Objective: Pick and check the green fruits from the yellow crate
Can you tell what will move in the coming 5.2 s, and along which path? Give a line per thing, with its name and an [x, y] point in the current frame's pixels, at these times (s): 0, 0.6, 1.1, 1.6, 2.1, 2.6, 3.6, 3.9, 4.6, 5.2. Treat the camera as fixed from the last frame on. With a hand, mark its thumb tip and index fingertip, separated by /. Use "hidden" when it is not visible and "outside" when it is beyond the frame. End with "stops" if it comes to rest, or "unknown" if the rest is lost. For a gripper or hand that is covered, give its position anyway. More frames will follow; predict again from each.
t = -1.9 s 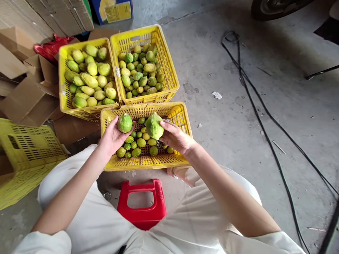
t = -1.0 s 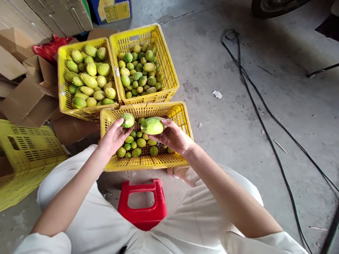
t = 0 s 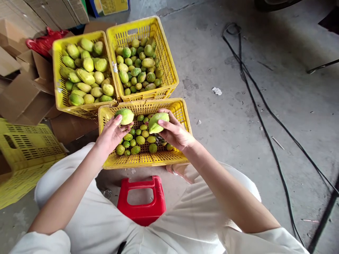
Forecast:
round ridged green fruit: [124, 116] [126, 118] [128, 118] [125, 118] [126, 117] [124, 119] [133, 124] [133, 124] [132, 122] [131, 129]
large pointed green fruit: [158, 122] [155, 121] [158, 116] [160, 122] [154, 123] [155, 124] [153, 126] [149, 127] [151, 126] [154, 126]
left hand: [125, 112]/[122, 114] [125, 112]/[123, 114] [124, 111]/[124, 114] [120, 111]/[118, 113] [120, 114]/[119, 111] [118, 112]/[120, 112] [132, 120]/[133, 120] [128, 120]/[132, 117] [133, 119]/[133, 119] [134, 120]/[136, 122]
right hand: [156, 120]/[159, 112] [157, 116]/[158, 118] [161, 115]/[162, 113] [158, 124]/[164, 114] [155, 124]/[156, 113] [154, 123]/[154, 118] [151, 130]/[152, 119] [151, 128]/[151, 123] [151, 130]/[152, 124] [153, 121]/[150, 120]

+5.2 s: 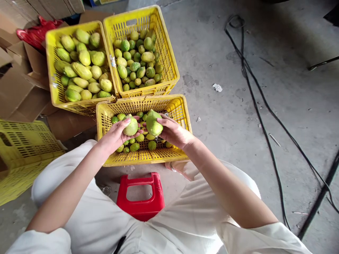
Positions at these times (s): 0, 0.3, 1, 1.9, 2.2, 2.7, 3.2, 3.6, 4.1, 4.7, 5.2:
left hand: [133, 117]/[135, 119] [133, 116]/[134, 118] [133, 116]/[134, 118] [134, 121]/[134, 114] [135, 120]/[133, 118] [130, 119]/[131, 115] [138, 121]/[136, 118] [131, 118]/[132, 118] [134, 121]/[132, 121] [133, 121]/[134, 119] [137, 121]/[135, 120]
right hand: [153, 118]/[150, 117] [153, 117]/[149, 116] [153, 119]/[152, 116] [149, 125]/[152, 118] [151, 118]/[150, 118] [150, 119]/[150, 121] [155, 116]/[147, 116] [146, 128]/[148, 121] [148, 119]/[146, 122] [149, 126]/[150, 121] [149, 126]/[147, 121]

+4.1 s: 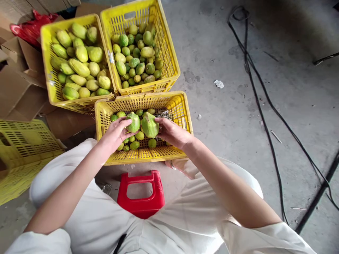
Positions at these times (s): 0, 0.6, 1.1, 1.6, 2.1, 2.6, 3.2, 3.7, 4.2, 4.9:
round ridged green fruit: [133, 122] [135, 122] [132, 122] [132, 117] [127, 118] [127, 118] [131, 119] [127, 120] [132, 121] [126, 134]
large pointed green fruit: [150, 126] [152, 122] [154, 120] [154, 119] [155, 119] [159, 117] [156, 119] [155, 120] [157, 118] [155, 108]
left hand: [133, 119]/[132, 119] [132, 119]/[133, 117] [136, 120]/[134, 118] [128, 113]/[129, 111] [130, 115]/[130, 111] [127, 117]/[128, 106] [127, 115]/[129, 112] [134, 116]/[132, 115] [132, 115]/[131, 114] [126, 129]/[123, 130]
right hand: [148, 117]/[146, 120] [148, 125]/[149, 119] [149, 125]/[146, 119] [153, 123]/[148, 115] [155, 117]/[146, 112] [160, 107]/[146, 109] [159, 110]/[149, 109] [155, 114]/[151, 112] [158, 110]/[152, 111] [156, 103]/[153, 105]

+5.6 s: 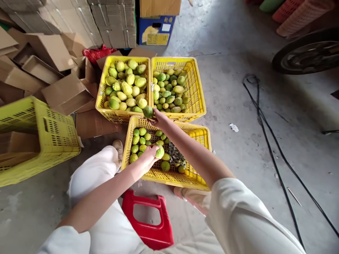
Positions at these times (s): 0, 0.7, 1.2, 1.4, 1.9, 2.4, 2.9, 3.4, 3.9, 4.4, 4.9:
round ridged green fruit: [159, 152] [155, 146] hidden hidden hidden hidden hidden hidden hidden hidden hidden
large pointed green fruit: [148, 112] [142, 86] stops
plump yellow-green fruit: hidden hidden hidden hidden hidden hidden hidden hidden [169, 136] [176, 148] [174, 143]
small pointed green fruit: hidden hidden hidden hidden hidden hidden hidden hidden [183, 150] [206, 158] [198, 149]
left hand: [158, 146]/[157, 144] [156, 141]/[153, 140] [157, 87]/[162, 96] [152, 110]/[158, 112] [150, 146]/[150, 139] [149, 139]/[151, 132] [149, 137]/[152, 135] [151, 142]/[155, 135] [169, 135]/[166, 136] [176, 151]/[174, 136] [175, 140]/[171, 137]
right hand: [153, 107]/[150, 109] [214, 151]/[210, 148] [215, 153]/[214, 151] [218, 156]/[216, 155] [210, 171]/[206, 171] [167, 139]/[163, 140] [164, 137]/[161, 138] [167, 145]/[165, 142] [179, 146]/[181, 146] [215, 162]/[196, 147] [201, 147]/[192, 140]

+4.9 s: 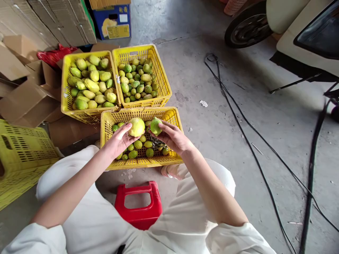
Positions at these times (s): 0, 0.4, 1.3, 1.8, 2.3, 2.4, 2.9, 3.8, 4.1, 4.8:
plump yellow-green fruit: [136, 127] [137, 123] [136, 125] [138, 124] [141, 127] [143, 126] [140, 128] [143, 125] [143, 126] [144, 128]
left hand: [134, 123]/[134, 123] [137, 125]/[136, 114] [132, 121]/[136, 119] [142, 122]/[139, 124] [139, 123]/[140, 125] [143, 125]/[142, 126] [145, 126]/[142, 124] [145, 127]/[141, 125] stops
right hand: [155, 123]/[152, 120] [157, 120]/[154, 119] [158, 121]/[155, 120] [160, 119]/[156, 118] [160, 118]/[156, 120] [160, 118]/[156, 119] [159, 119]/[154, 119] [161, 122]/[156, 118] [161, 122]/[158, 119] [159, 126]/[158, 118]

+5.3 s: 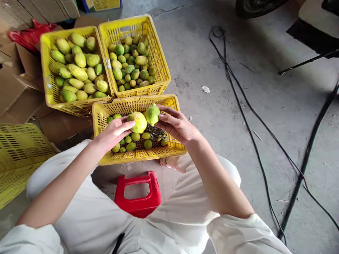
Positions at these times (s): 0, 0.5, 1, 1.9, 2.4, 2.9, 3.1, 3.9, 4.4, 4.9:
plump yellow-green fruit: [137, 122] [137, 121] [135, 121] [133, 120] [130, 120] [131, 123] [131, 123] [138, 126] [133, 120] [135, 121]
small pointed green fruit: [152, 115] [153, 115] [151, 116] [159, 115] [154, 117] [151, 115] [152, 117] [156, 116] stops
left hand: [141, 124]/[139, 123] [140, 128]/[136, 122] [141, 129]/[137, 119] [137, 122]/[134, 117] [137, 122]/[133, 112] [131, 124]/[135, 115] [132, 125]/[131, 115] [140, 132]/[135, 118] [132, 120]/[131, 116] [133, 122]/[134, 116]
right hand: [155, 116]/[154, 108] [154, 121]/[153, 111] [152, 119]/[153, 111] [153, 118]/[157, 111] [154, 118]/[153, 114] [152, 118]/[150, 112] [153, 117]/[151, 111] [147, 122]/[153, 109] [156, 112]/[156, 109] [158, 110]/[154, 112]

